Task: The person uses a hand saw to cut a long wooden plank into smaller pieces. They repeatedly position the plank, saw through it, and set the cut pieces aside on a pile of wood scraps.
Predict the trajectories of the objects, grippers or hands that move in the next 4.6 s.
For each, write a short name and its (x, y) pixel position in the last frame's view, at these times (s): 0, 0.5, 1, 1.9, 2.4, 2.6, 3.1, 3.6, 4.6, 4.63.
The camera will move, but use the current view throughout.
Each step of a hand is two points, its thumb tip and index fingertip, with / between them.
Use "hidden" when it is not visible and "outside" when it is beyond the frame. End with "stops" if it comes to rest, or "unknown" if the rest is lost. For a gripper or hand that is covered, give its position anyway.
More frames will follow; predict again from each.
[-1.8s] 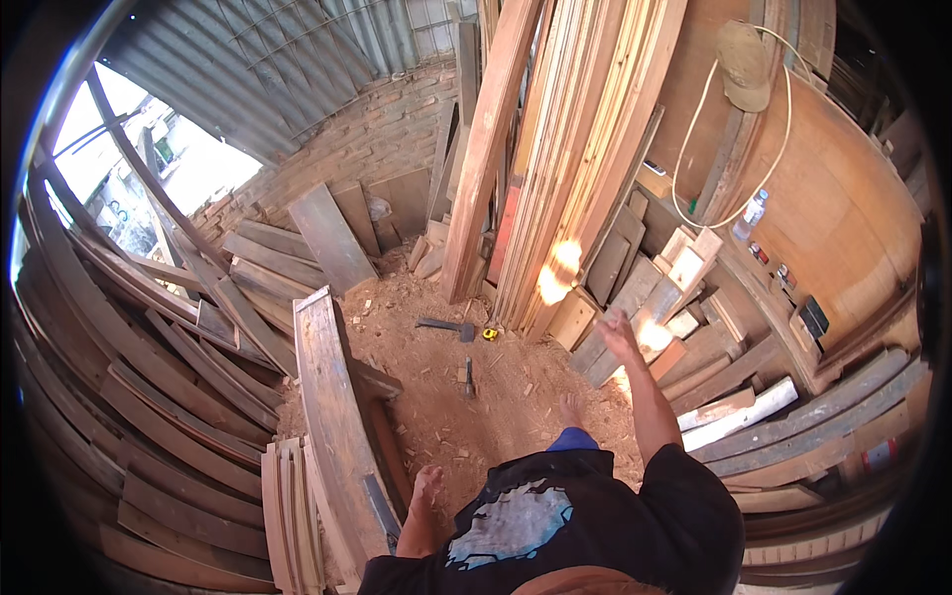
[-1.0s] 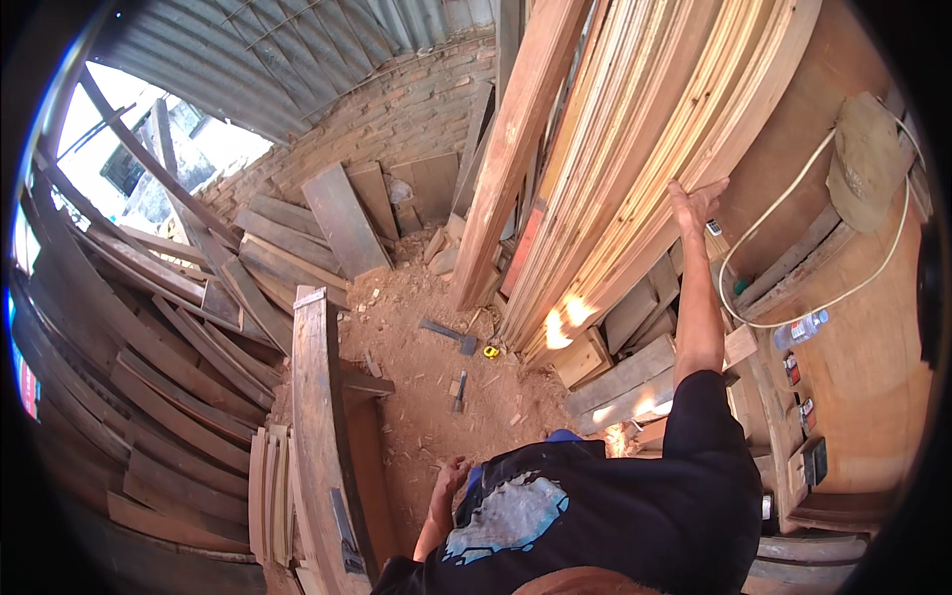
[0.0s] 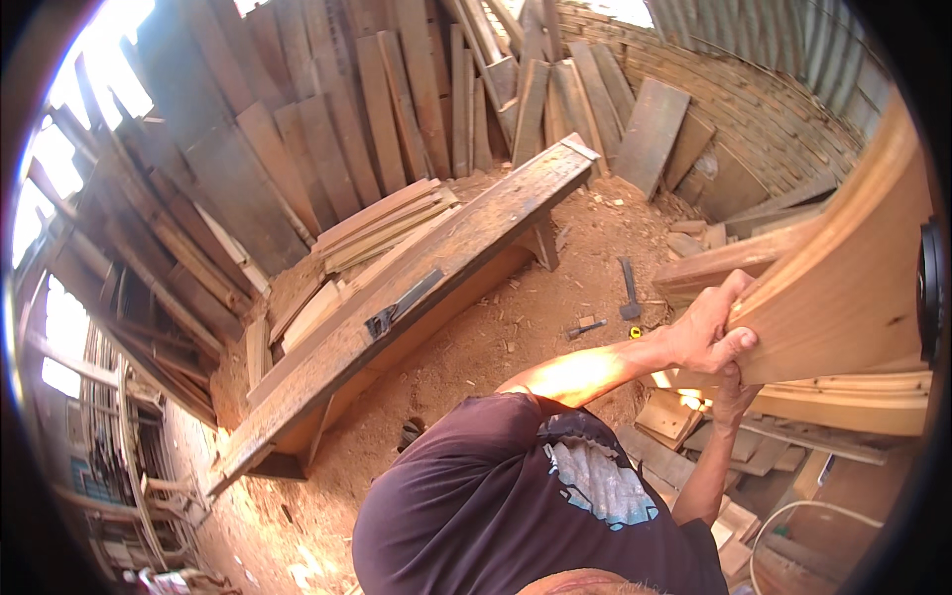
long light wooden plank: (818, 315) (648, 217) (480, 299) (449, 315) (435, 351) (420, 363) (414, 361) (409, 367) (431, 331) (430, 330)
hand saw with black handle: (403, 303) (403, 303) (403, 303) (403, 303) (403, 303) (403, 303) (403, 303) (422, 298) (396, 302) (394, 301)
left hand: (746, 344)/(744, 292) (499, 325)/(488, 238) (366, 426)/(319, 355) (401, 475)/(392, 469) (351, 465)/(350, 464) (333, 455)/(333, 458) (328, 433)/(329, 438) (325, 425)/(325, 433) (346, 419)/(340, 425) (347, 418)/(342, 424)
right hand: (726, 364)/(743, 332) (580, 344)/(598, 282) (445, 354)/(452, 306) (416, 308)/(420, 312) (413, 328)/(416, 338) (404, 331)/(412, 345) (419, 326)/(418, 333) (404, 363)/(408, 352) (413, 336)/(420, 337) (414, 332)/(421, 334)

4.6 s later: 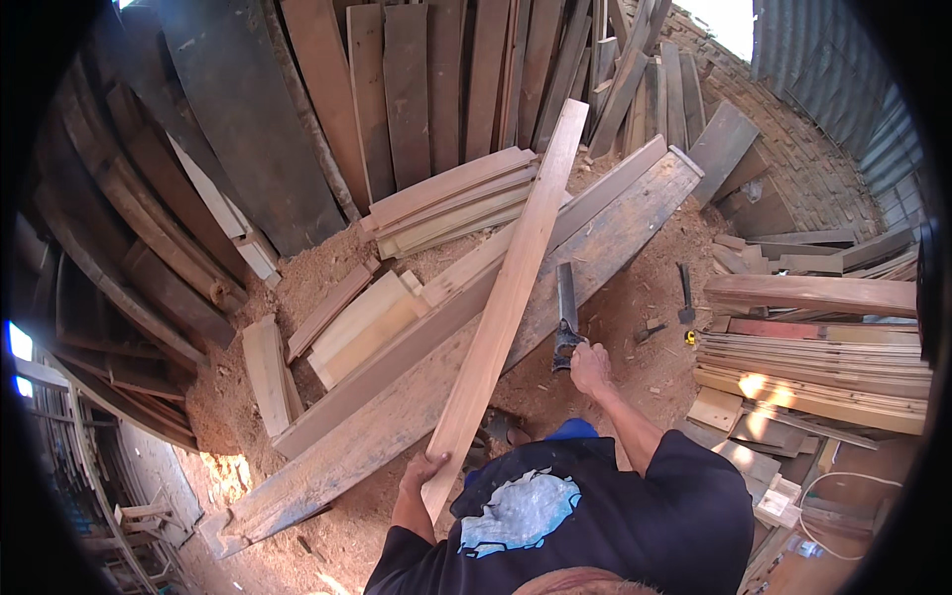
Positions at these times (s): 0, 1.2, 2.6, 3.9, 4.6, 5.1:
long light wooden plank: (500, 323) (453, 368) (453, 368) (453, 368) (422, 449) (438, 426)
hand saw with black handle: (567, 315) (452, 459) outside (299, 590) (269, 577) (280, 553)
left hand: (451, 454)/(426, 455) (404, 448)/(402, 403) (424, 579)/(429, 573) (322, 558)/(319, 548) (369, 560)/(359, 553) (376, 529)/(362, 519)
right hand: (578, 352)/(581, 352) (524, 403)/(532, 422) (451, 571)/(456, 571) (351, 560)/(355, 559) (328, 559)/(335, 558) (345, 542)/(351, 542)

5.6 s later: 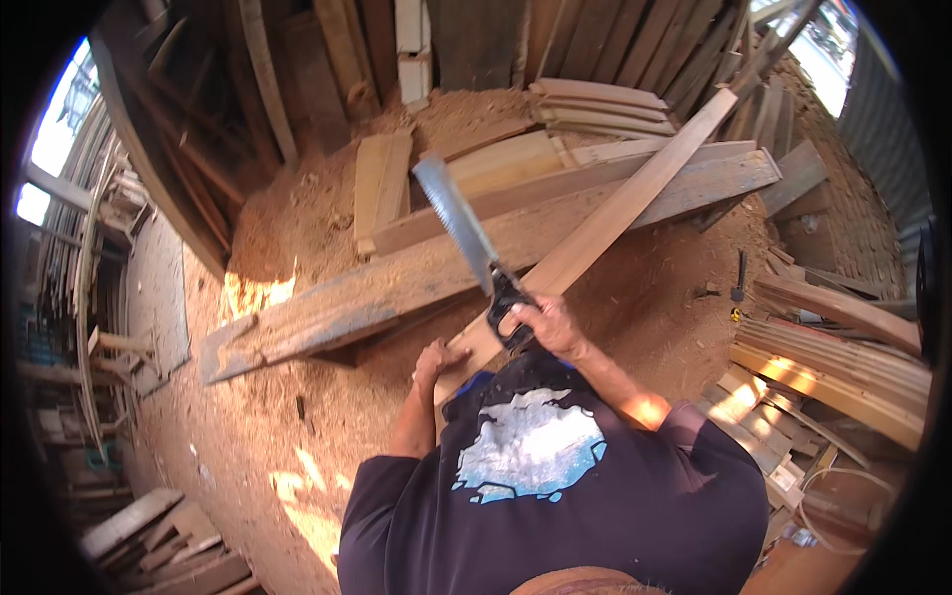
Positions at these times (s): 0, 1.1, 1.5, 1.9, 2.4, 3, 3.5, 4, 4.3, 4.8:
long light wooden plank: (573, 257) (602, 248) (580, 272) (607, 237) (601, 255) (610, 242) (617, 259) (615, 287) (615, 296) (626, 305)
hand saw with black handle: (479, 253) (512, 209) (556, 202) (572, 206) (464, 231) (426, 284) (475, 302) (510, 301) (512, 297) (520, 298)
left hand: (470, 352)/(443, 344) (485, 349)/(462, 343) (491, 349)/(469, 343) (491, 351)/(471, 341) (493, 347)/(475, 337) (500, 341)/(482, 328) (510, 358)/(492, 354) (509, 368)/(490, 355) (517, 356)/(508, 341) (528, 369)/(521, 352)
right hand: (517, 308)/(514, 316) (537, 268)/(528, 269) (568, 265)/(560, 272) (582, 275)/(577, 283) (504, 274)/(504, 282) (483, 299)/(494, 295) (499, 302)/(491, 283) (530, 287)/(532, 280) (534, 276)/(536, 278) (535, 278)/(537, 283)

